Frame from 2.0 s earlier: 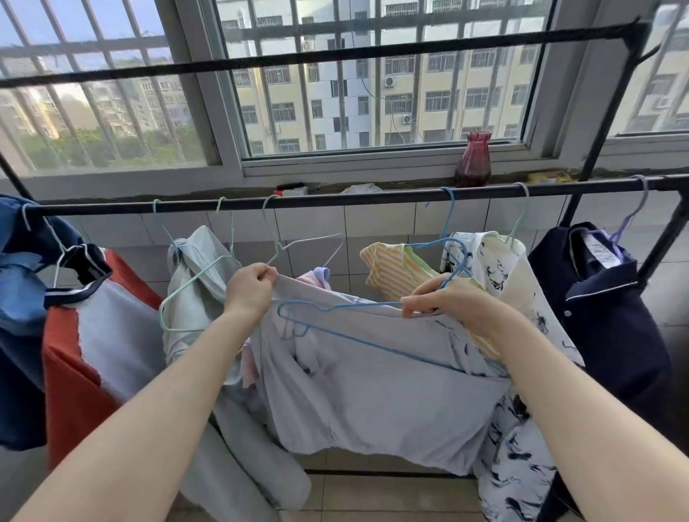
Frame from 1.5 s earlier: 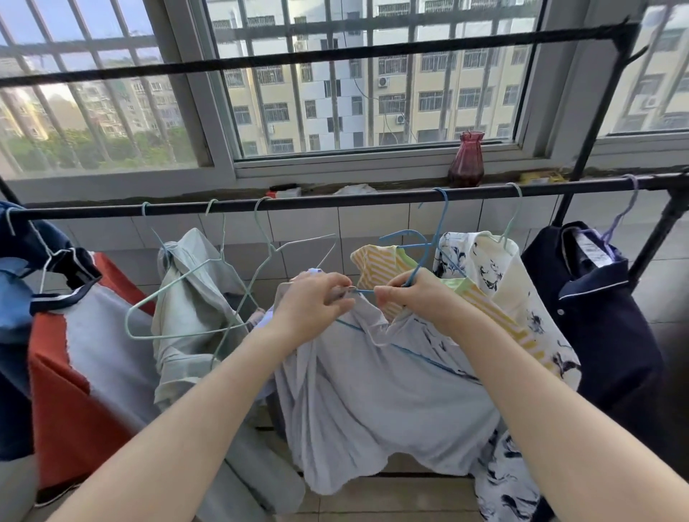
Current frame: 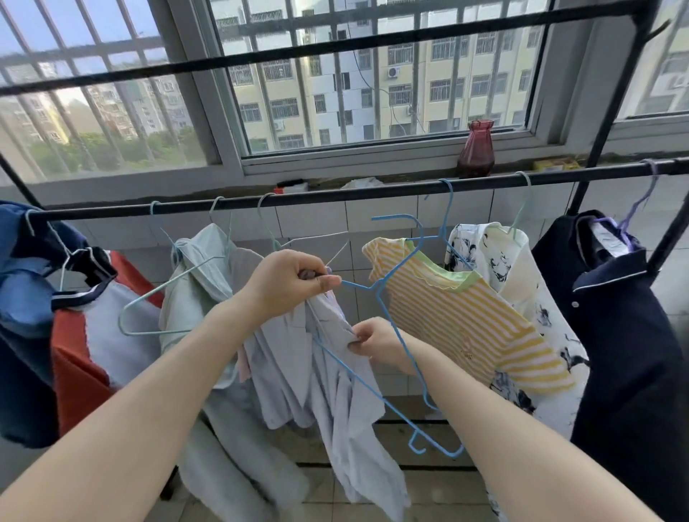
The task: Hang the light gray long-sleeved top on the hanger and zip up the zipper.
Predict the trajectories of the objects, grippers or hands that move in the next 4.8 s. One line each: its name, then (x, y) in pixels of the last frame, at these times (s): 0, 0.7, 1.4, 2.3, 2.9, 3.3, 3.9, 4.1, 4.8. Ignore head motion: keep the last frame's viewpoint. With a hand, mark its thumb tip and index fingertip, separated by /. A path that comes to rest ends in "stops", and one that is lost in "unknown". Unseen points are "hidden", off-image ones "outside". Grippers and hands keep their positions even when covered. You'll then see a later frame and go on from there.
light gray long-sleeved zip top: (318, 371) (355, 371) (348, 370) (346, 362) (356, 369) (352, 363) (358, 350) (364, 360) (386, 342)
blue wire hanger: (377, 307) (346, 282) (329, 275) (327, 271) (355, 271) (355, 255) (356, 251) (365, 255) (401, 223)
left hand: (339, 277)/(319, 288) (302, 262)/(289, 283) (292, 262)/(281, 288) (290, 261)/(279, 287) (322, 267)/(307, 294) (331, 255)/(329, 282) (330, 250)/(312, 276) (337, 254)/(322, 277) (361, 243)/(362, 222)
right hand: (353, 346)/(356, 354) (449, 320)/(448, 320) (440, 290)/(444, 312) (433, 311)/(437, 315) (403, 258)/(407, 270) (378, 343)/(364, 329) (409, 272)/(405, 276) (395, 283)/(377, 266) (430, 239)/(426, 238)

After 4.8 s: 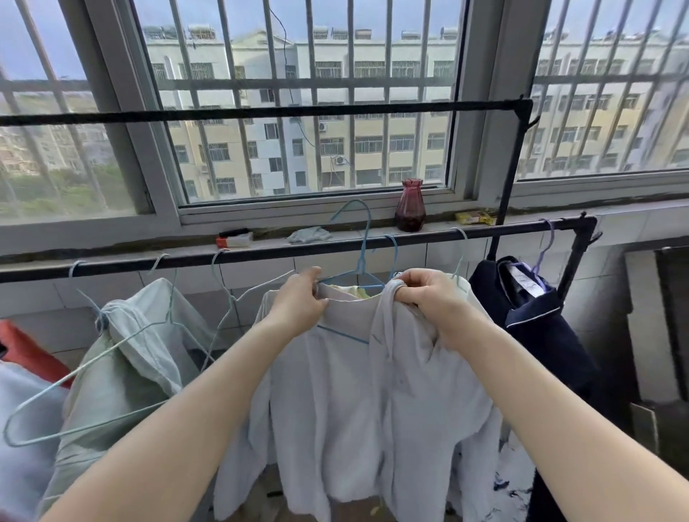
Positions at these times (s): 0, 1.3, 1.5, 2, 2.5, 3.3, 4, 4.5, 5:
light gray long-sleeved zip top: (355, 398) (370, 389) (368, 391) (342, 409) (348, 399) (348, 409) (352, 406) (344, 407) (370, 385)
blue wire hanger: (362, 276) (349, 297) stops
left hand: (322, 295)/(321, 274) (386, 358)/(374, 351) (368, 348)/(367, 351) (354, 329)/(351, 332) (344, 349)/(327, 358) (325, 332)/(329, 325) (338, 375)/(332, 355) (311, 312)/(323, 320) (340, 309)/(338, 297)
right hand: (392, 291)/(388, 290) (397, 339)/(376, 314) (391, 334)/(368, 314) (356, 350)/(352, 333) (376, 319)/(380, 326) (377, 349)/(371, 348) (387, 348)/(374, 342) (380, 321)/(364, 314) (341, 301)/(341, 298)

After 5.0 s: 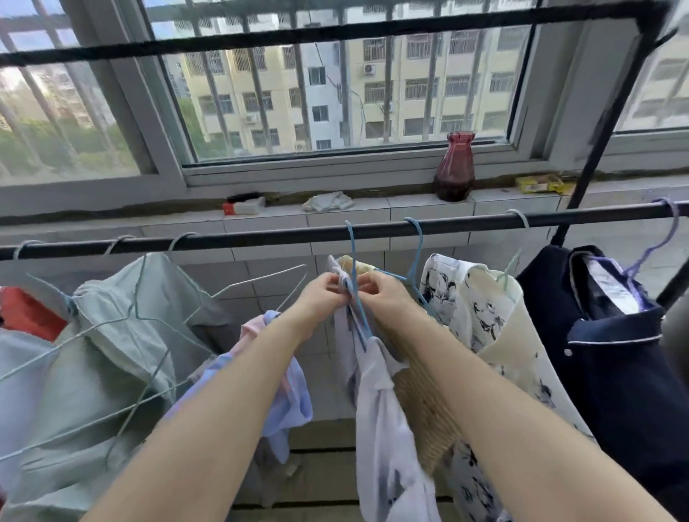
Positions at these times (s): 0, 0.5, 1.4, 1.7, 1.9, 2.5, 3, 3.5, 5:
light gray long-sleeved zip top: (377, 398) (374, 388) (371, 380) (387, 391) (379, 396) (368, 388) (377, 371) (384, 394) (380, 428)
left hand: (348, 301)/(347, 286) (320, 290)/(323, 286) (325, 294)/(335, 271) (342, 293)/(343, 288) (337, 303)/(339, 288) (345, 405)/(336, 375) (351, 381)/(359, 367) (339, 427)/(347, 425) (346, 488)/(360, 501)
right hand: (348, 294)/(350, 288) (359, 284)/(348, 282) (384, 295)/(366, 281) (365, 325)/(369, 316) (394, 320)/(391, 312) (391, 441)/(376, 409) (371, 424)/(370, 397) (333, 451)/(342, 433) (352, 515)/(352, 516)

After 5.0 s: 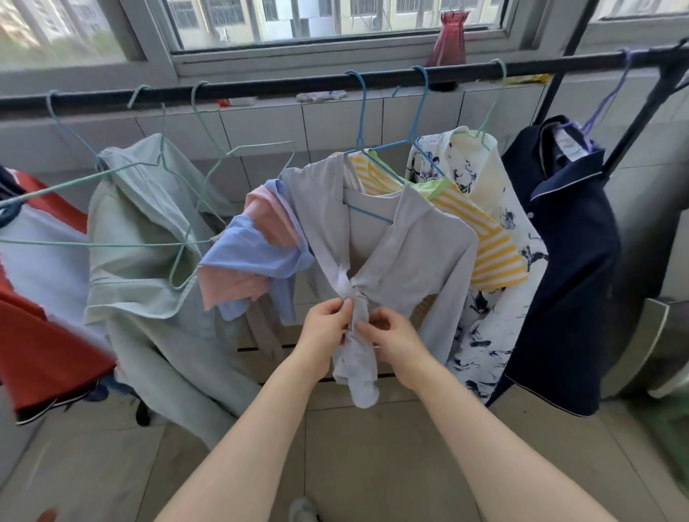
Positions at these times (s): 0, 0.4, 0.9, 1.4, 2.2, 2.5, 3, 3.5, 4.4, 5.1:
left hand: (352, 300)/(362, 310) (343, 285)/(359, 296) (335, 286)/(344, 306) (336, 294)/(353, 292) (356, 277)/(359, 288) (359, 282)/(362, 296) (336, 285)/(340, 279) (352, 283)/(344, 266) (361, 326)/(360, 322) (366, 319)/(370, 312)
right hand: (357, 316)/(356, 321) (368, 303)/(365, 313) (389, 286)/(378, 294) (402, 272)/(385, 283) (362, 314)/(350, 348) (361, 304)/(358, 312) (358, 324)/(373, 307) (347, 324)/(347, 330) (383, 324)/(385, 316) (372, 327)/(379, 318)

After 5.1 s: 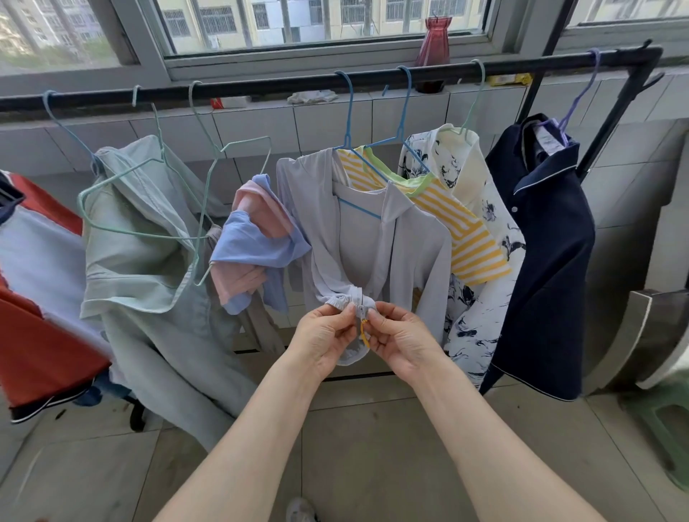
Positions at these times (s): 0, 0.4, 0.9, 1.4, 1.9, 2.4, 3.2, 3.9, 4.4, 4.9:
left hand: (357, 309)/(361, 302) (356, 301)/(355, 296) (360, 298)/(359, 291) (360, 299)/(359, 293) (361, 309)/(366, 299) (360, 321)/(365, 315) (350, 311)/(355, 308) (351, 313)/(352, 318) (350, 323)/(349, 324) (350, 326)/(357, 322)
right hand: (363, 316)/(370, 307) (364, 315)/(373, 307) (368, 311)/(377, 302) (366, 311)/(376, 304) (366, 310)/(370, 300) (364, 314)/(368, 309) (350, 322)/(361, 303) (363, 307)/(359, 313) (362, 313)/(359, 320) (361, 308)/(359, 314)

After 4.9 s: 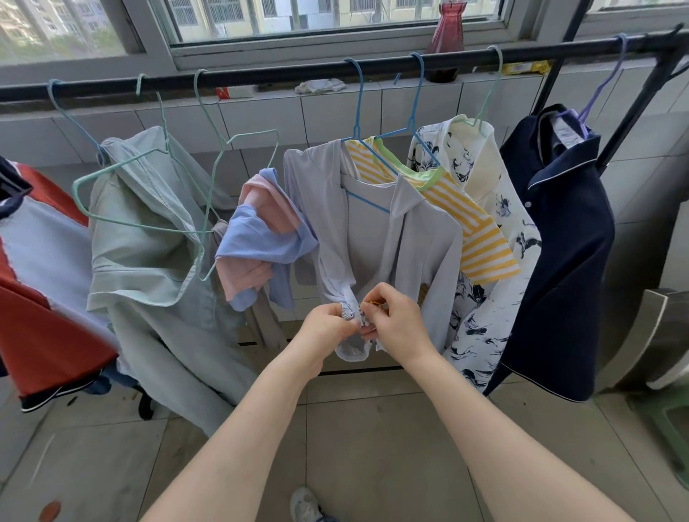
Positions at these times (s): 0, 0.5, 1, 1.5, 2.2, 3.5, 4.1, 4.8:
light gray long-sleeved zip top: (372, 248) (372, 246) (371, 254) (369, 252) (373, 264) (365, 243) (362, 249) (363, 232)
left hand: (357, 322)/(364, 318) (362, 313)/(362, 316) (344, 355)/(332, 345) (361, 331)/(347, 338) (328, 362)/(322, 368) (354, 263)/(348, 266) (336, 261)/(324, 259) (391, 175)/(383, 181)
right hand: (368, 303)/(366, 310) (365, 303)/(365, 307) (363, 297)/(365, 300) (358, 317)/(356, 323) (363, 309)/(365, 300) (344, 252)/(345, 251) (353, 204)/(352, 201) (419, 218)/(416, 224)

